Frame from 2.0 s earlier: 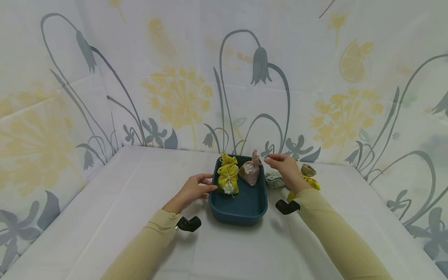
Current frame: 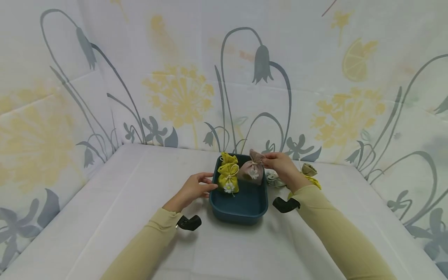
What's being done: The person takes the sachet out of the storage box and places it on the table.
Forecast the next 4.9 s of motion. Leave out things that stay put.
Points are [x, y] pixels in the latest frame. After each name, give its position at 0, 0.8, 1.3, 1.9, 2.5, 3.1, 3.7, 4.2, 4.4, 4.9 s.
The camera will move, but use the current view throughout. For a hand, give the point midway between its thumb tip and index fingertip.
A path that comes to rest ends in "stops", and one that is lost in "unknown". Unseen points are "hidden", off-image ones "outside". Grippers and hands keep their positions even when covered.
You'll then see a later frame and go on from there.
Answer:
pink sachet: [252, 170] [265, 176] [277, 180] [284, 182] [278, 193] [282, 193] stops
right hand: [265, 158] [277, 161] [293, 165] [296, 170] [289, 177] [294, 173] [289, 169] [278, 165] [273, 164] [261, 160]

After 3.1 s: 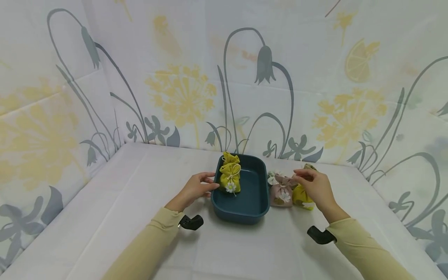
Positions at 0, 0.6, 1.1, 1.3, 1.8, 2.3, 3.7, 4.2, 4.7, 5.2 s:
right hand: [295, 174] [291, 169] [279, 165] [275, 163] [263, 160] [250, 156] [232, 168] [236, 171] [238, 168] [242, 168]

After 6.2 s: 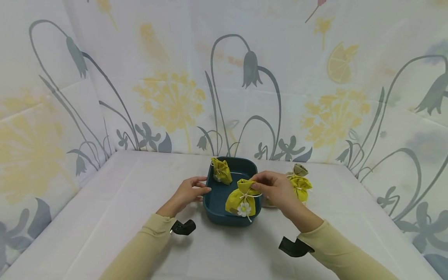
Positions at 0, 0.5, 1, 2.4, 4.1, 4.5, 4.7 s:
yellow sachet with white flower: [242, 200] [263, 201] [282, 201] [298, 211] [308, 202] stops
right hand: [253, 183] [275, 185] [295, 186] [309, 192] [285, 183] [273, 179] [268, 177]

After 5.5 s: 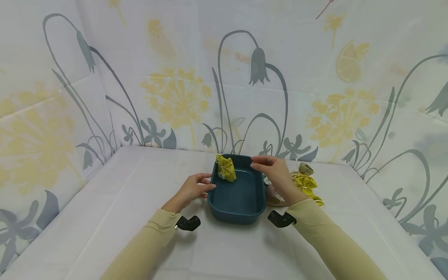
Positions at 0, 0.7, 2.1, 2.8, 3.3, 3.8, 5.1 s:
yellow sachet with white flower: [226, 169] [226, 169] [227, 169] [231, 178] [238, 182] [257, 188] [283, 203]
right hand: [253, 161] [239, 156] [233, 160] [239, 164] [249, 167] [268, 171] [292, 187]

